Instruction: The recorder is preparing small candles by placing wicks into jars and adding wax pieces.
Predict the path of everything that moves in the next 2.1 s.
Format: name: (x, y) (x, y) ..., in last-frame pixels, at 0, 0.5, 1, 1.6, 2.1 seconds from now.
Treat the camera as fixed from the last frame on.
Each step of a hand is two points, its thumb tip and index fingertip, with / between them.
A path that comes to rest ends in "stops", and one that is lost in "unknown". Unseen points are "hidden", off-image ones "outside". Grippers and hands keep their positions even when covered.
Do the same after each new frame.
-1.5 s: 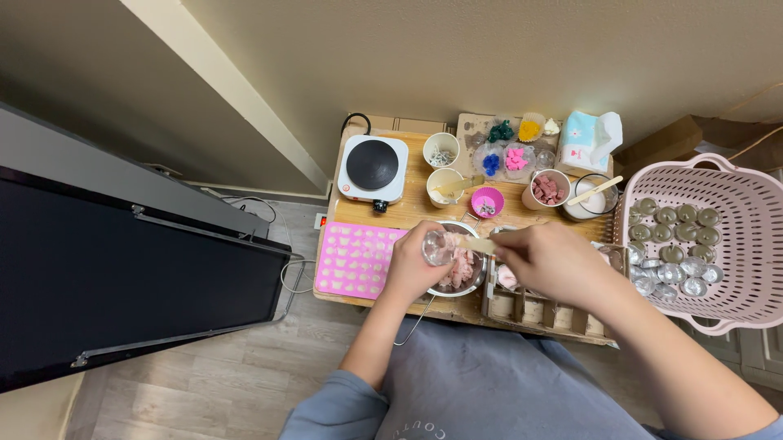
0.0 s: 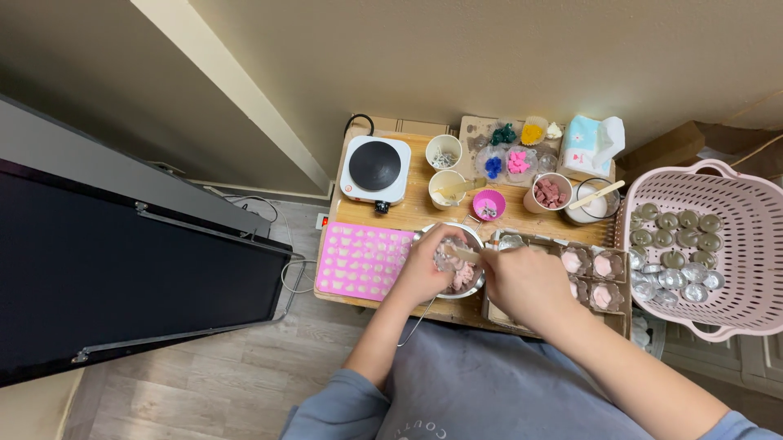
small clear glass jar: (448, 254) (443, 255) (443, 249) (428, 244) (425, 241)
left hand: (449, 266)/(459, 239) (460, 274)/(462, 245) (452, 265)/(450, 233) (438, 256)/(439, 228) (445, 257)/(432, 222)

